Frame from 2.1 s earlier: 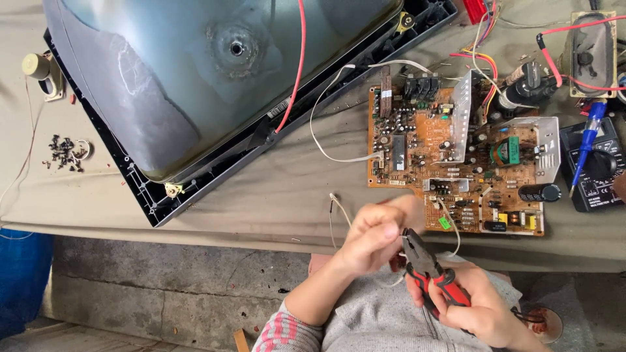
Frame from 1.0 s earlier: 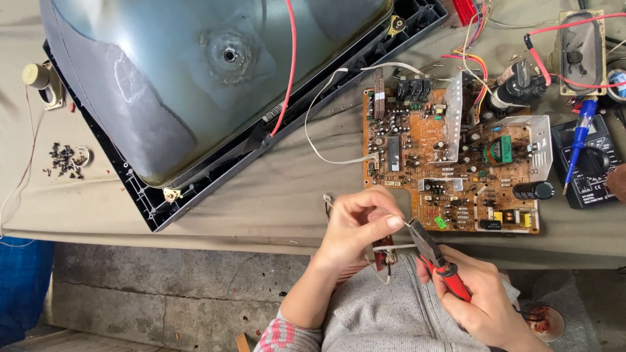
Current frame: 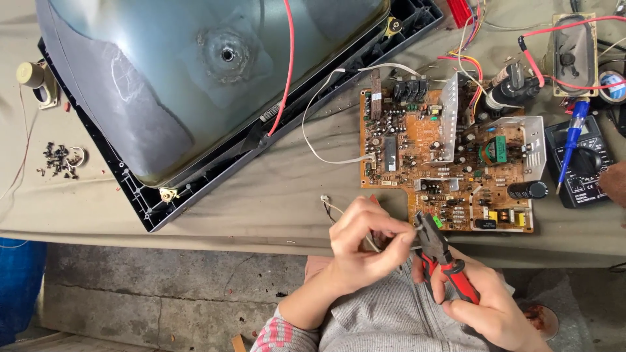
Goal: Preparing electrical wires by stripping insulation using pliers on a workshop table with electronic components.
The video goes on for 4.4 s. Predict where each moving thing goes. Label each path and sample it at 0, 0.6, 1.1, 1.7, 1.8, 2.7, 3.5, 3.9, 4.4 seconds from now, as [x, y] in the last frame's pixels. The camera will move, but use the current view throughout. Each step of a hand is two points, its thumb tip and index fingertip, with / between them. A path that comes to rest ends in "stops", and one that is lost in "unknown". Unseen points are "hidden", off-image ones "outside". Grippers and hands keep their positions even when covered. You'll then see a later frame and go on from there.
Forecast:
red and black handled pliers: [442, 259] [448, 251] [444, 250] [447, 246] [446, 246] [451, 248] stops
left hand: [408, 228]/[407, 230] [423, 232]/[415, 243] [415, 226]/[403, 241] [429, 227]/[416, 241] [427, 228]/[415, 240] [427, 236]/[410, 247] [428, 244]/[415, 251] [427, 243]/[414, 252] [427, 238]/[413, 255]
right hand: [444, 307]/[444, 302] [442, 302]/[437, 294] [434, 295]/[429, 288] [436, 292]/[430, 281] [436, 295]/[430, 283] [447, 298]/[446, 292] [450, 301]/[459, 294] stops

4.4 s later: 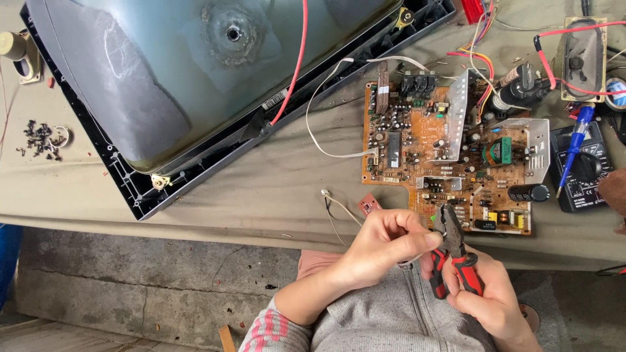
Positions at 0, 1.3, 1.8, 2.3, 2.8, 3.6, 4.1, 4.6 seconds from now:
small narrow circuit board with white wires: [388, 231] [389, 232] [388, 233] [389, 233] [386, 238] [390, 244] [391, 246] [393, 249]
left hand: [437, 238]/[421, 254] [436, 228]/[406, 244] [433, 229]/[403, 245] [434, 234]/[418, 245] [425, 243]/[405, 244] [422, 240]/[409, 244] [421, 233]/[398, 235] [412, 218]/[383, 223]
right hand: [448, 299]/[458, 292] [443, 291]/[456, 290] [446, 297]/[457, 289] [445, 296]/[458, 295] [443, 294]/[452, 297] [440, 290]/[446, 297] [440, 289]/[445, 296] [443, 289]/[440, 293]

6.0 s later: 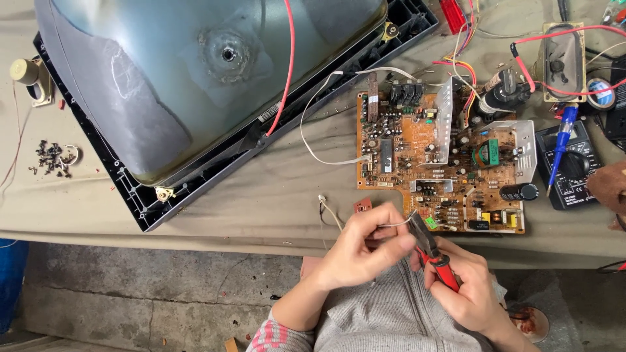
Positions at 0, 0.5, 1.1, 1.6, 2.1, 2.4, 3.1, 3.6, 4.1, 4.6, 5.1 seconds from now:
red and black handled pliers: [433, 253] [428, 255] [427, 253] [426, 258] [421, 277] [416, 274] [421, 278] [429, 273] [438, 275] [437, 277] [435, 280]
small narrow circuit board with white wires: [379, 233] [385, 233] [395, 230] [383, 228] [376, 232] [382, 223] [381, 239] [385, 237] [394, 240] [385, 235] [386, 235]
left hand: [413, 238]/[402, 246] [422, 243]/[367, 244] [427, 230]/[377, 245] [420, 250]/[358, 236] [384, 228]/[372, 248] [377, 212]/[401, 222] [396, 234]/[394, 266] [409, 232]/[400, 274] [408, 247]/[404, 230] [413, 249]/[418, 248] [408, 260]/[416, 252]
right hand: [431, 278]/[433, 289] [428, 279]/[431, 290] [427, 272]/[422, 278] [429, 275]/[420, 280] [430, 318]/[440, 315] [429, 317]/[434, 313] [416, 302]/[421, 312] [421, 304]/[426, 313] [428, 299]/[435, 312] stops

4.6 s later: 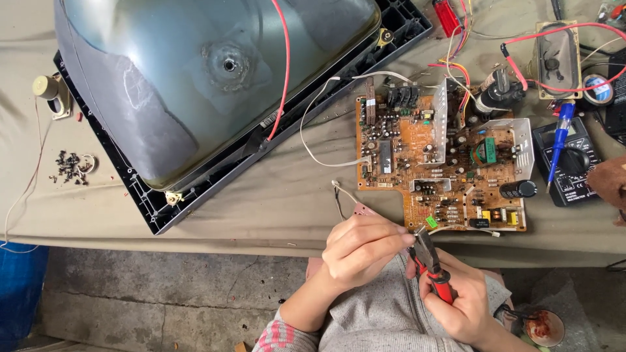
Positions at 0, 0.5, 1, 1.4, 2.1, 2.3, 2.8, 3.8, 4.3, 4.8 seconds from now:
red and black handled pliers: [433, 269] [431, 271] [424, 272] [420, 267] [415, 262] [418, 258] [418, 257] [415, 262] [425, 272] [430, 265]
small narrow circuit board with white wires: [377, 225] [377, 224] [376, 223] [386, 243] [380, 240] [384, 238] [385, 238] [383, 242] [384, 245] [386, 238]
left hand: [403, 238]/[407, 237] [398, 247]/[405, 240] [396, 242]/[397, 246] [376, 224]/[391, 233] [369, 216]/[382, 225] [374, 216]/[381, 222] [380, 213]/[386, 221] [374, 218]/[376, 230] [387, 242]/[387, 236] [390, 234]/[396, 225]

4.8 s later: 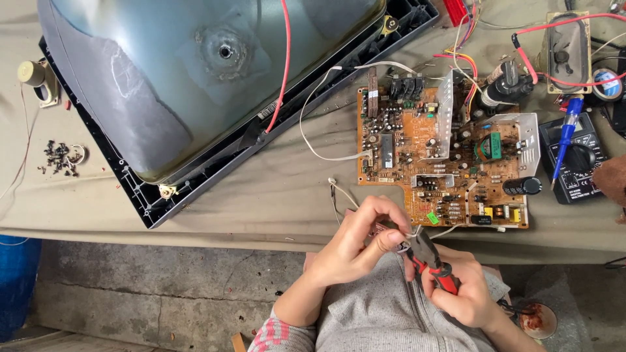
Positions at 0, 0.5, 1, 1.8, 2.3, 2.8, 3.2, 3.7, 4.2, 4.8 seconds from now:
red and black handled pliers: [433, 264] [430, 261] [425, 261] [424, 255] [426, 260] [426, 260] [426, 260] [427, 257] [426, 255] [436, 244]
small narrow circuit board with white wires: [391, 238] [381, 240] [386, 243] [386, 241] [383, 235] [382, 235] [377, 238] [376, 238] [376, 238] [381, 230]
left hand: [396, 234]/[402, 225] [423, 260]/[386, 245] [412, 249]/[368, 248] [417, 245]/[365, 237] [415, 249]/[364, 239] [416, 251]/[368, 239] [415, 253]/[371, 243] [405, 236]/[366, 250] [404, 227]/[370, 251] [414, 236]/[367, 226]
right hand: [427, 287]/[434, 298] [424, 288]/[430, 297] [424, 292]/[431, 300] [422, 283]/[426, 292] [430, 281]/[420, 292] [426, 280]/[421, 291] [431, 277]/[427, 290] [427, 270]/[420, 279] [424, 270]/[425, 284] [430, 276]/[434, 285]

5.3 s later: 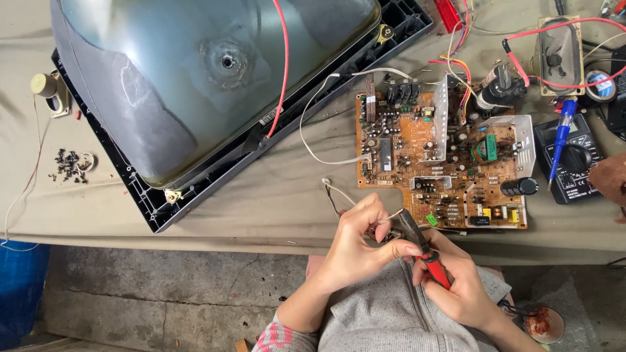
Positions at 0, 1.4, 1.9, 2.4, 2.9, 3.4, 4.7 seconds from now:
red and black handled pliers: [424, 250] [474, 207] [471, 211] [471, 215] [471, 222] [464, 236] [467, 212]
left hand: [417, 248]/[373, 239] [418, 239]/[422, 234] [419, 244]/[432, 261] [414, 240]/[420, 267] [419, 247]/[419, 272] [410, 258]/[413, 273] [418, 243]/[424, 243]
right hand: [427, 276]/[419, 286] [439, 238]/[437, 241] [436, 240]/[435, 243] [435, 243]/[432, 242] [436, 248]/[430, 243] [432, 253]/[421, 247] [440, 241]/[433, 242]

